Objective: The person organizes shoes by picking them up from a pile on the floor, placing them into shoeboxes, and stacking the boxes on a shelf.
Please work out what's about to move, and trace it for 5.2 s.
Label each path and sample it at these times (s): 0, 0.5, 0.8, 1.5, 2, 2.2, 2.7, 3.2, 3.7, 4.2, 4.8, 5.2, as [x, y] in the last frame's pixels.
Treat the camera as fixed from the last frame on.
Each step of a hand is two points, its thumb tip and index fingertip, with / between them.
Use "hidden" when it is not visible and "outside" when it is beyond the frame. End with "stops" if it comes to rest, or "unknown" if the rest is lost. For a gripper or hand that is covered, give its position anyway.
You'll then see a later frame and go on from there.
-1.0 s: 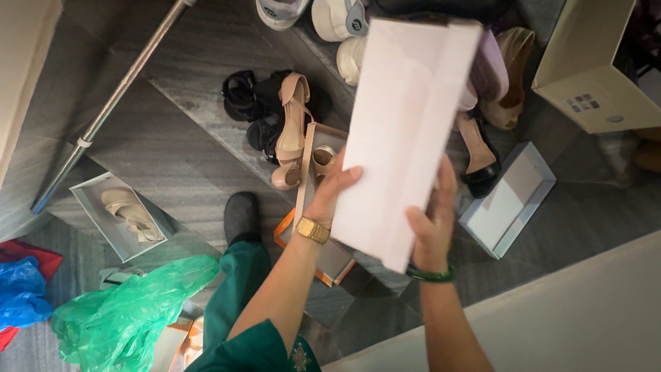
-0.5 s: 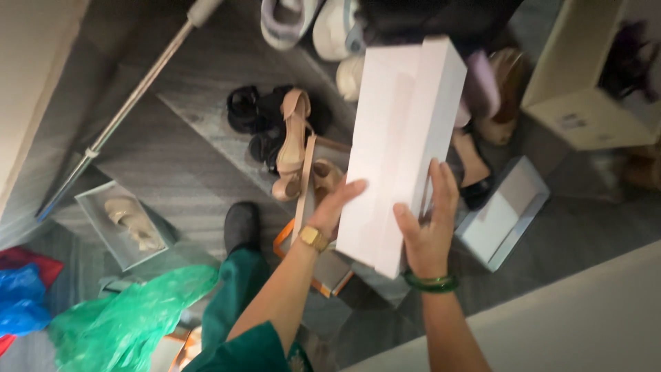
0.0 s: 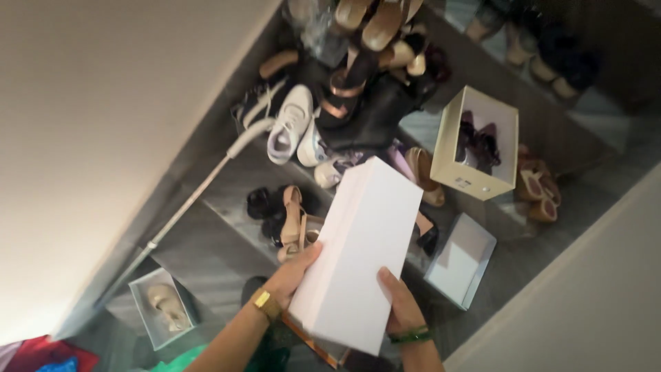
white shoebox: [356, 253] [277, 130] hidden hidden hidden hidden hidden hidden hidden hidden hidden hidden
left hand: [318, 243]/[334, 249] [241, 175]/[234, 137] unknown
right hand: [384, 266]/[366, 261] [320, 134]/[301, 134] outside unknown

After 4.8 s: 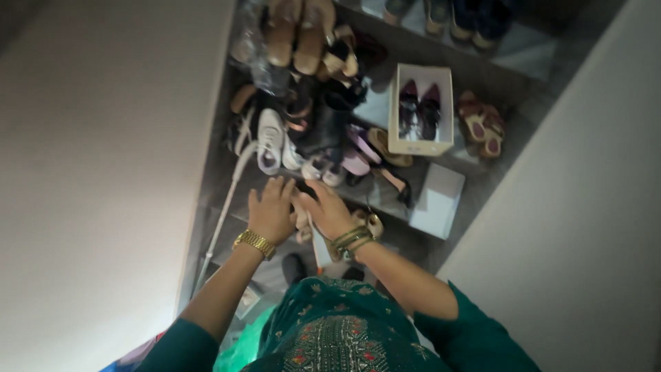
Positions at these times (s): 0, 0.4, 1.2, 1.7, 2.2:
left hand: [295, 213]/[291, 181] [337, 241]/[341, 207] [333, 243]/[331, 214] [334, 252]/[331, 242] [316, 278]/[290, 260]
right hand: [303, 197]/[308, 180] [340, 223]/[345, 206] [331, 230]/[332, 212] [347, 244]/[333, 224] [311, 267]/[291, 252]

